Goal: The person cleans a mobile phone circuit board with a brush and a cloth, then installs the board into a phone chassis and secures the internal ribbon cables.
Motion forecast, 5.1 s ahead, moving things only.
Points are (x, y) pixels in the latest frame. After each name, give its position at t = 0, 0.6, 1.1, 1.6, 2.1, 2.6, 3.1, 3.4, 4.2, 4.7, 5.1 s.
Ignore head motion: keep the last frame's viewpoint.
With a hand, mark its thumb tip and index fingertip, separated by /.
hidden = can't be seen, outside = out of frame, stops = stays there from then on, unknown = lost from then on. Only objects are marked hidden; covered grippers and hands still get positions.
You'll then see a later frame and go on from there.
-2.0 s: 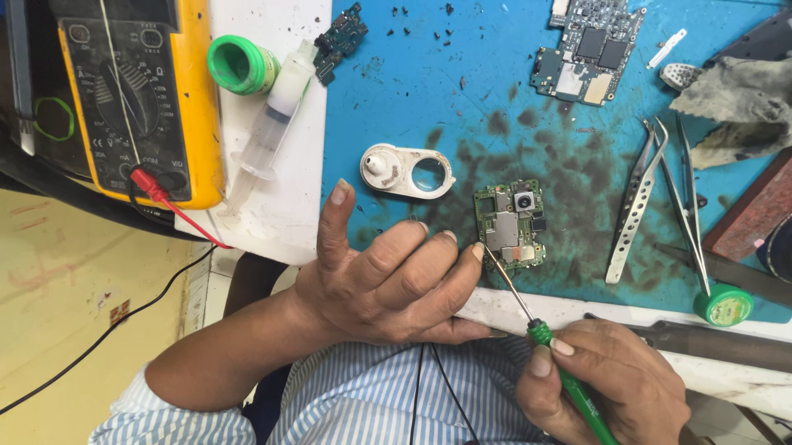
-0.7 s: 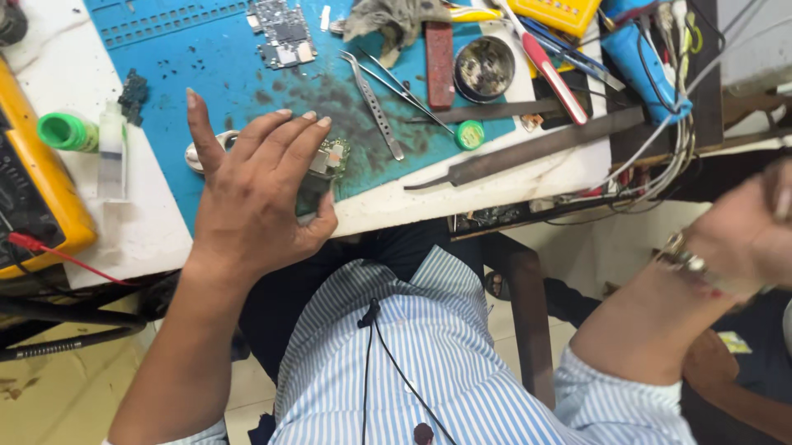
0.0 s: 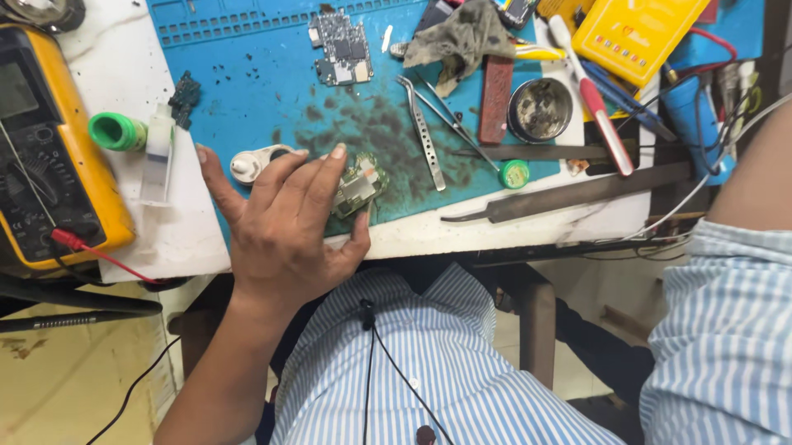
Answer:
green phone circuit board: (356, 187) (356, 194) (358, 200) (361, 198) (361, 196) (355, 200) (360, 210) (355, 202) (410, 250) (414, 265) (412, 269)
white and red toothbrush: (593, 98) (593, 98) (614, 92) (431, 216) (426, 219) (435, 240) (432, 224) (423, 181) (475, 85) stops
left hand: (362, 212)/(340, 153) (376, 225)/(345, 151) (373, 231)/(352, 153) (385, 234)/(343, 147) (387, 236)/(343, 154) (379, 233)/(341, 152) (383, 233)/(344, 157) (380, 235)/(340, 160) (428, 291)/(377, 256) (430, 307)/(382, 269) (430, 326)/(378, 260)
right hand: (710, 108)/(708, 113) (601, 177)/(615, 168) (611, 133)/(616, 100) (437, 259)/(410, 211) (437, 269)/(408, 218) (435, 271)/(403, 219) (442, 264)/(410, 217) (437, 236)/(402, 186) (454, 228)/(434, 235) (445, 243)/(442, 263) (458, 261)/(436, 258)

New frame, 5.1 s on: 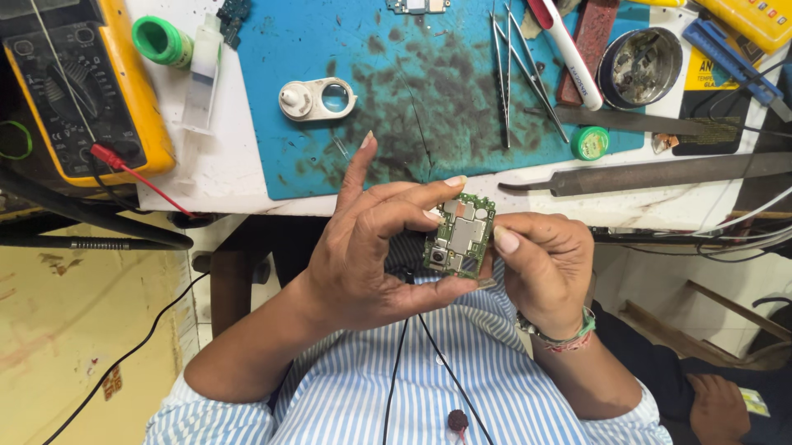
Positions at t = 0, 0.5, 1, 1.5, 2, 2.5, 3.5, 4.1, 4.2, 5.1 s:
green phone circuit board: (460, 236) (462, 238) (461, 229) (464, 211) (476, 160) (471, 166) (459, 169) stops
left hand: (473, 298)/(430, 219) (475, 291)/(433, 232) (473, 280)/(432, 233) (475, 252)/(433, 205) (487, 205)/(447, 156) (484, 213)/(453, 159) (474, 217)/(429, 149) (476, 216)/(433, 156) (478, 215)/(434, 157) (475, 213)/(429, 162)
right hand: (509, 235)/(485, 229) (501, 235)/(497, 222) (495, 227)/(491, 215) (500, 208)/(495, 201) (536, 143)/(520, 163) (499, 162)/(489, 158) (502, 173)/(491, 164) (498, 167)/(492, 160) stops

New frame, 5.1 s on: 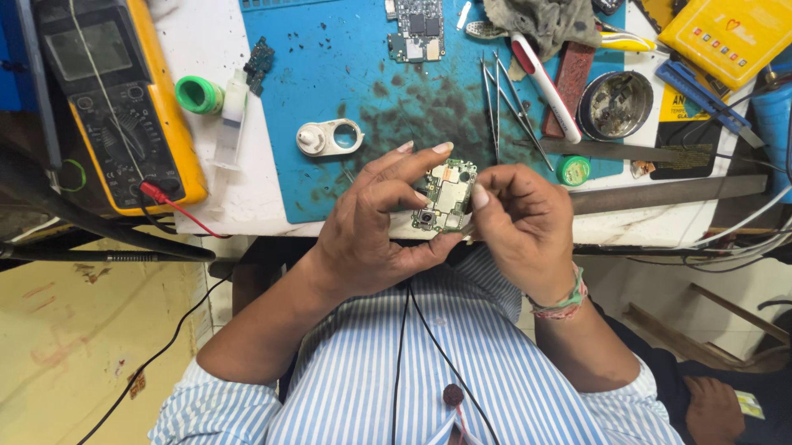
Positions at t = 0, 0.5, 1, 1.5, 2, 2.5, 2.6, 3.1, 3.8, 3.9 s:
green phone circuit board: (445, 197) (433, 175) (430, 165) (426, 167) (425, 175) (423, 168) (425, 165) (419, 167) hidden hidden
white and red toothbrush: (540, 74) (540, 74) (576, 53) (487, 189) (474, 193) (467, 190) (465, 180) (464, 127) (431, 80) (431, 80)
dirty grey cloth: (547, 21) (547, 21) (557, 38) (542, 42) stops
left hand: (462, 238)/(417, 198) (454, 217)/(404, 175) (449, 207)/(420, 135) (441, 198)/(417, 130) (439, 198)/(412, 131) (437, 195)/(409, 130) (438, 196)/(409, 130) (438, 202)/(405, 141) (443, 222)/(412, 181) (442, 220)/(412, 179)
right hand: (480, 192)/(473, 189) (543, 162)/(533, 132) (594, 101)/(586, 71) (499, 240)/(483, 189) (485, 242)/(470, 188) (486, 239)/(465, 186) (494, 244)/(471, 191) (479, 176)/(470, 117) (550, 212)/(572, 182) (550, 209)/(571, 179)

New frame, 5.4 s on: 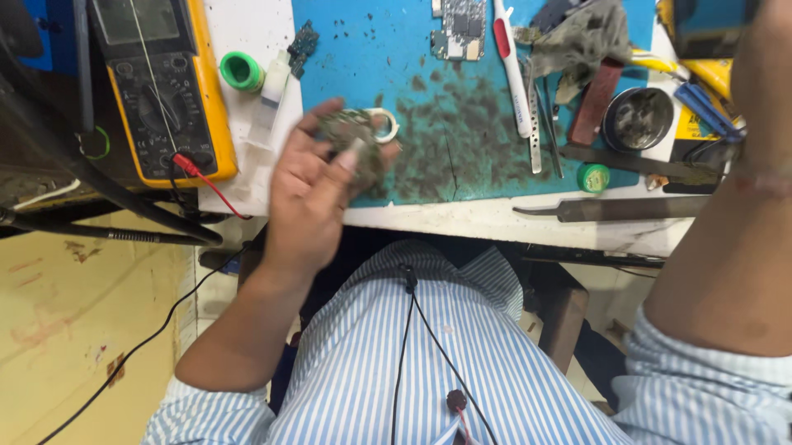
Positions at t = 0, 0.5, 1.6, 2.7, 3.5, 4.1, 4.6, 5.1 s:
green phone circuit board: (351, 148) (369, 154) (393, 170) (391, 169) (401, 172) stops
phone chassis with blue interior: (708, 25) (440, 178) stops
left hand: (353, 145)/(343, 93) (382, 186)/(341, 103) (410, 221)/(371, 122) (387, 211)/(377, 106) (395, 220)/(392, 163) (394, 224)/(389, 165) (411, 221)/(402, 174) (417, 216)/(406, 176)
right hand: (692, 27)/outside (445, 201)/(460, 134) (449, 219)/(458, 161) (453, 210)/(470, 169) (454, 208)/(470, 171) (451, 207)/(469, 172) (449, 206)/(467, 172) (432, 169)/(458, 158)

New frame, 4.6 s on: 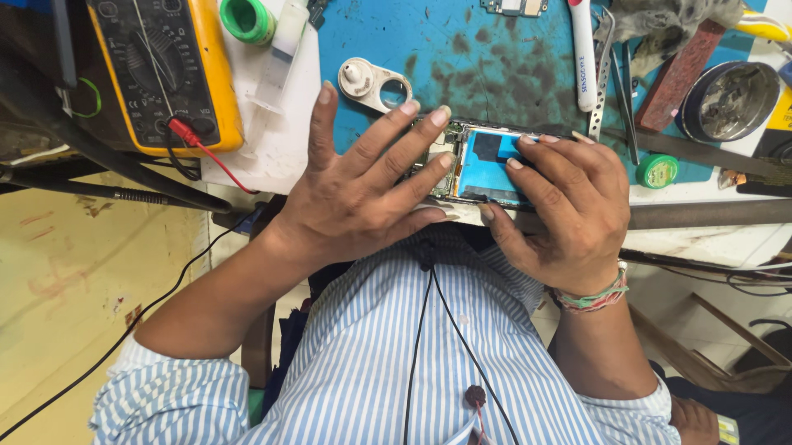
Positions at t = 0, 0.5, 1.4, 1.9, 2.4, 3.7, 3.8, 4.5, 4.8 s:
left hand: (440, 213)/(436, 160) (448, 209)/(441, 162) (434, 213)/(438, 166) (436, 212)/(431, 167) (433, 211)/(432, 167) (433, 213)/(431, 165) (432, 214)/(430, 166) (435, 209)/(434, 178) (438, 210)/(434, 180)
right hand: (486, 202)/(514, 167) (475, 160)/(508, 150) (460, 145)/(493, 124) (469, 149)/(500, 135) (459, 148)/(497, 133) (449, 167)/(488, 135) (448, 169)/(484, 141) (469, 132)/(500, 128) (457, 133)/(499, 125)

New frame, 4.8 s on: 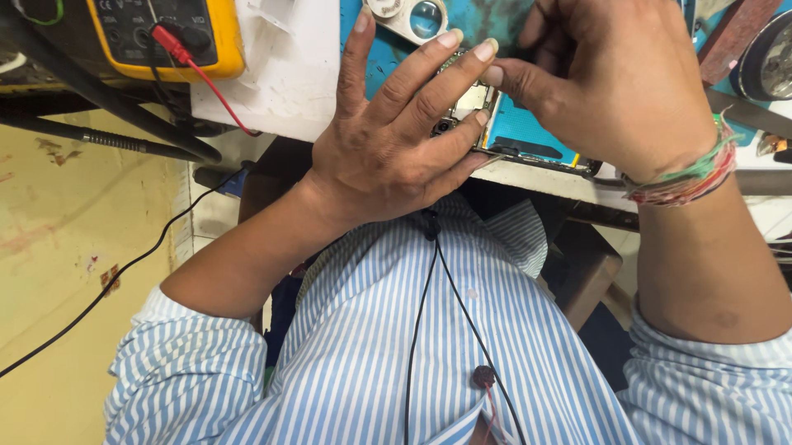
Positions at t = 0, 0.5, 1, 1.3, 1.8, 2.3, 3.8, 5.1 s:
green phone circuit board: (468, 103) (463, 113) (469, 96) (467, 107) (471, 102) (469, 102) (492, 198) hidden
phone chassis with blue interior: (517, 117) (524, 123) (528, 123) (532, 124) (538, 119) (531, 119) (548, 183) (531, 227)
left hand: (462, 161)/(458, 128) (464, 173)/(467, 102) (457, 165)/(446, 115) (464, 169)/(461, 112) (465, 166)/(465, 107) (457, 164)/(456, 108) (500, 192)/(508, 169) (543, 258)/(556, 226)
right hand: (492, 70)/(542, 59) (621, 37)/(633, 34) (638, 156)/(631, 128) (620, 168)/(619, 122) (596, 173)/(615, 154) (584, 172)/(592, 145) (597, 196)/(595, 185) (570, 250)/(581, 225)

